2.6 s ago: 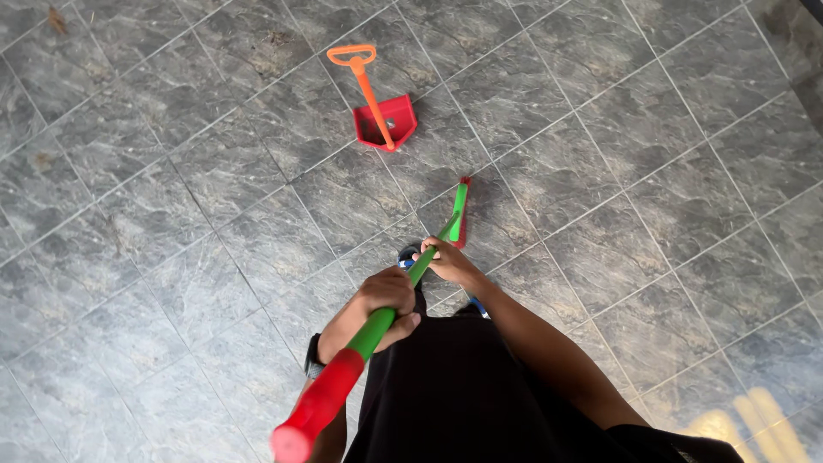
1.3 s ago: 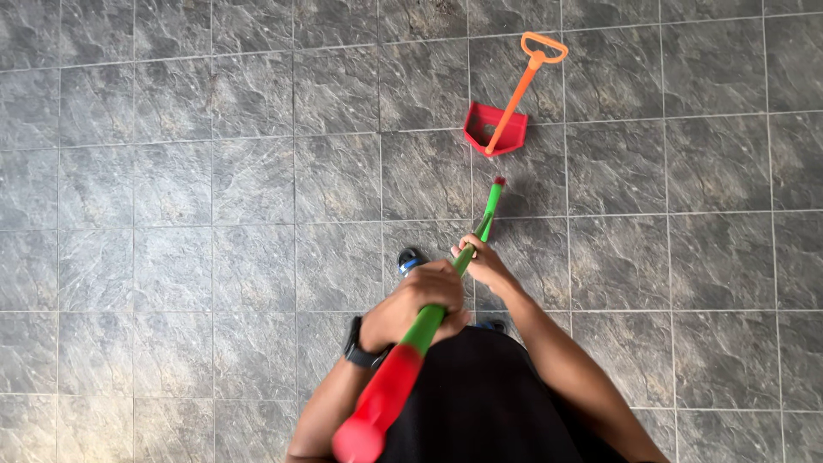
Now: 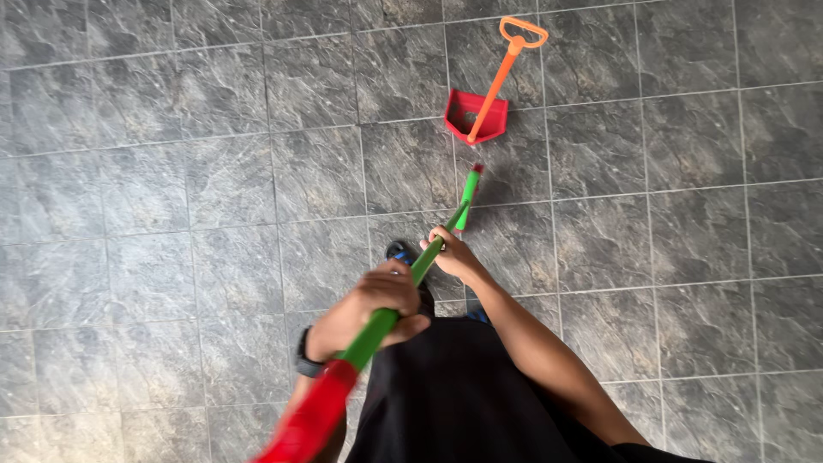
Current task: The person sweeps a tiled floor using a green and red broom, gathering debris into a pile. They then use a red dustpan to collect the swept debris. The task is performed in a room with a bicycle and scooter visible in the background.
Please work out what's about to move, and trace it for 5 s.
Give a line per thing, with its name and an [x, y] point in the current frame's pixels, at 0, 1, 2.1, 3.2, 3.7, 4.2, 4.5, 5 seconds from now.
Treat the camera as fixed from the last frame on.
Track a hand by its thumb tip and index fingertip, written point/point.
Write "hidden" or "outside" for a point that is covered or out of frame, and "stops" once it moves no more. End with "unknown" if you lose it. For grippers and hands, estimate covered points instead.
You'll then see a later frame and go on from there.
green and red broom: [423, 262] [451, 274] [443, 276] [366, 200] [489, 202] [544, 176] [526, 126] [701, 121]
left hand: [425, 322]/[397, 324] [460, 300]/[440, 298] [435, 298]/[423, 296] [339, 214]/[313, 220] [477, 186]/[465, 192] [575, 158]/[564, 156] [566, 71]/[550, 81] [547, 32]/[532, 17]
right hand: [421, 244]/[433, 247] [447, 261]/[452, 263] [444, 263]/[455, 262] [375, 199]/[389, 202] [504, 213]/[510, 210] [524, 184]/[536, 192] [512, 145]/[521, 155] [652, 119]/[645, 134]

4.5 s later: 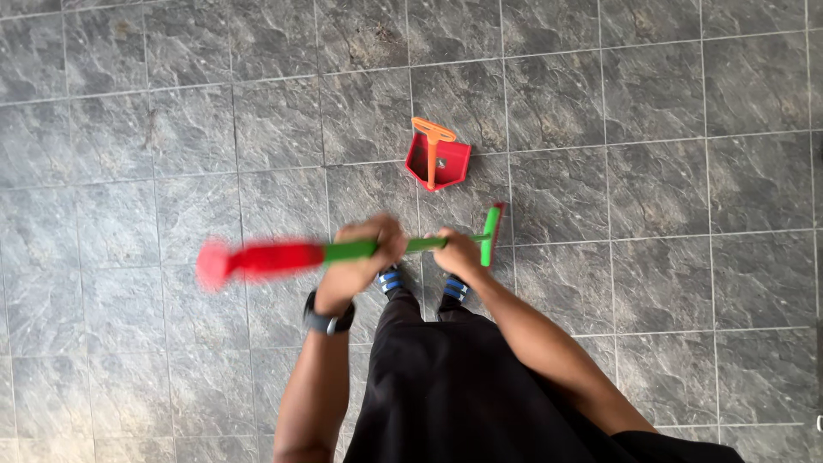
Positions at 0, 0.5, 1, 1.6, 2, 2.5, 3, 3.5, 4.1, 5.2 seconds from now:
green and red broom: [417, 244] [613, 220] [594, 226] [496, 242] [480, 262] [453, 294] [412, 323] [318, 313] [398, 334] [327, 342]
red dustpan with orange handle: [436, 159] [450, 163] [432, 178] [312, 268] [274, 292] stops
left hand: [405, 243]/[392, 249] [455, 134]/[444, 116] [343, 180]/[330, 163] [193, 297]/[198, 287] [130, 344]/[132, 334] [117, 380]/[105, 383] [332, 385]/[333, 333] [284, 360]/[261, 365] [351, 349]/[360, 348] [276, 385]/[251, 396]
right hand: [428, 236]/[439, 244] [567, 215]/[565, 225] [557, 219]/[557, 229] [464, 234]/[475, 242] [442, 253]/[454, 258] [423, 278]/[435, 284] [396, 318]/[403, 303] [334, 285]/[342, 284] [426, 321]/[435, 305] [361, 324]/[364, 316]

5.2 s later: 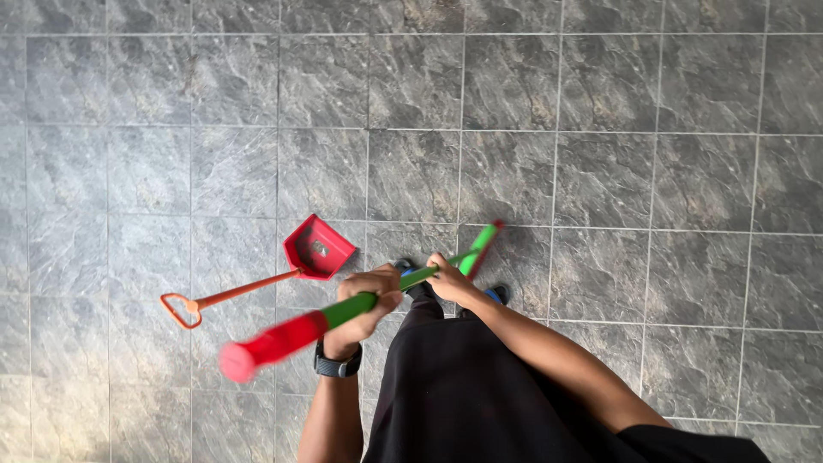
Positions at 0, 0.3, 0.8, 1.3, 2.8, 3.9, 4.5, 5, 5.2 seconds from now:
green and red broom: [413, 278] [390, 254] [391, 281] [380, 258] [509, 295] [536, 315] [467, 288] [509, 314] [508, 315]
left hand: [400, 295]/[374, 304] [386, 302]/[363, 311] [355, 301]/[327, 311] [362, 308]/[341, 322] [497, 302]/[492, 313] [530, 325]/[531, 324] [483, 347]/[458, 349] [502, 326]/[495, 331] [514, 331]/[502, 336]
right hand: [426, 273]/[430, 266] [395, 228]/[400, 226] [416, 279]/[421, 269] [393, 240]/[395, 236] [513, 293]/[517, 288] [533, 307]/[538, 299] [458, 263]/[470, 266] [508, 313]/[512, 311] [500, 310]/[504, 308]

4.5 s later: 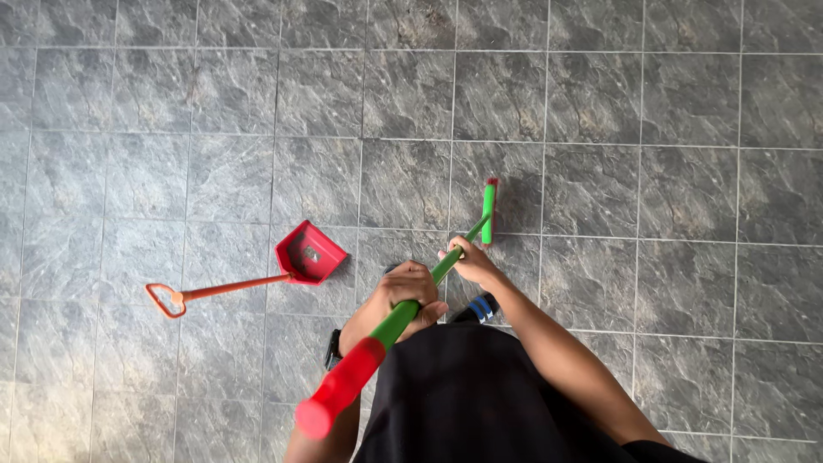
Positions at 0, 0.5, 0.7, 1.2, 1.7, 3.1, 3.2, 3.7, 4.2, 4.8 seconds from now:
green and red broom: [442, 268] [486, 298] [486, 300] [445, 257] [484, 287] [499, 295] [488, 286] [433, 243] [499, 287] [448, 253]
left hand: [447, 308]/[423, 310] [470, 295]/[464, 303] [482, 302]/[471, 309] [452, 313]/[425, 313] [473, 297]/[465, 300] [482, 291]/[485, 292] [480, 293]/[473, 295] [425, 271]/[402, 278] [488, 285]/[488, 286] [452, 282]/[430, 290]
right hand: [439, 252]/[451, 256] [489, 305]/[493, 303] [482, 303]/[486, 302] [437, 243]/[445, 247] [493, 290]/[495, 286] [498, 300]/[505, 291] [485, 291]/[491, 276] [432, 232]/[444, 239] [500, 291]/[504, 288] [447, 238]/[458, 246]

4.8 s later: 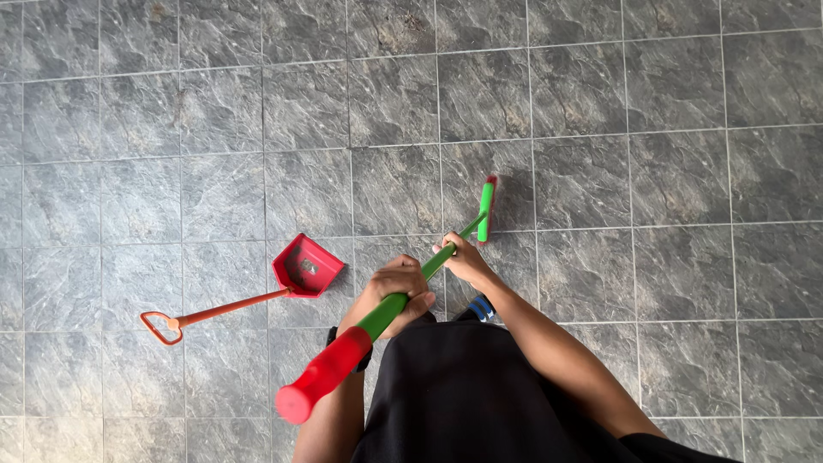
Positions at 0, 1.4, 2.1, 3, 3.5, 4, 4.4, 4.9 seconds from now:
green and red broom: [433, 264] [504, 285] [569, 280] [585, 214] [578, 136] [719, 216] [678, 200] [657, 181]
left hand: [433, 297]/[412, 307] [523, 304]/[506, 306] [614, 291]/[596, 289] [612, 190]/[597, 193] [671, 120]/[647, 115] [796, 200]/[782, 200] [757, 199]/[744, 201] [758, 161]/[741, 167]
right hand: [434, 247]/[446, 253] [499, 289]/[506, 283] [543, 271]/[547, 274] [572, 237]/[576, 223] [529, 158]/[535, 162] [678, 231]/[689, 214] [636, 194]/[636, 185] [611, 198]/[615, 191]

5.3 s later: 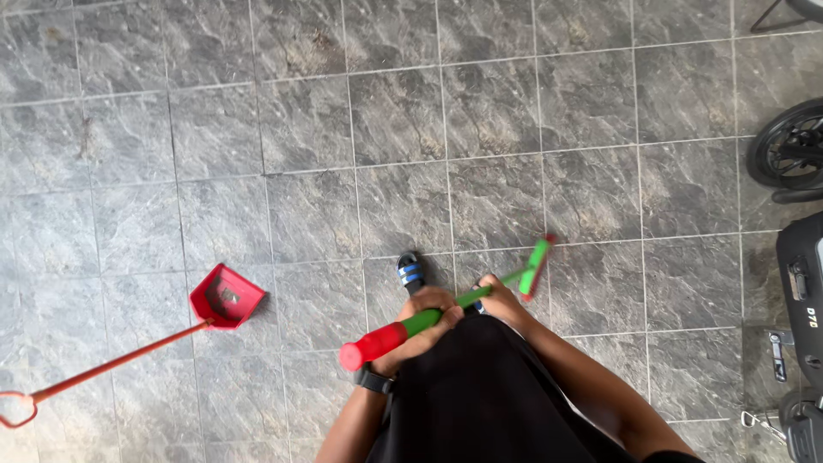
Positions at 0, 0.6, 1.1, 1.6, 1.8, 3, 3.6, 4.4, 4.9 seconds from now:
green and red broom: [469, 298] [380, 276] [480, 303] [412, 264] [441, 284] [507, 257] [536, 193] [521, 140] [527, 132]
left hand: [459, 314]/[453, 315] [370, 319]/[358, 330] [463, 313]/[464, 315] [420, 309]/[403, 316] [446, 327]/[430, 332] [531, 276]/[516, 297] [554, 180]/[538, 191] [534, 109]/[521, 123] [568, 114]/[552, 130]
right hand: [470, 287]/[479, 287] [385, 254]/[395, 252] [484, 294]/[488, 289] [406, 246]/[415, 246] [443, 274]/[451, 269] [499, 244]/[504, 234] [519, 194]/[528, 193] [527, 161]/[528, 150] [501, 140]/[504, 131]

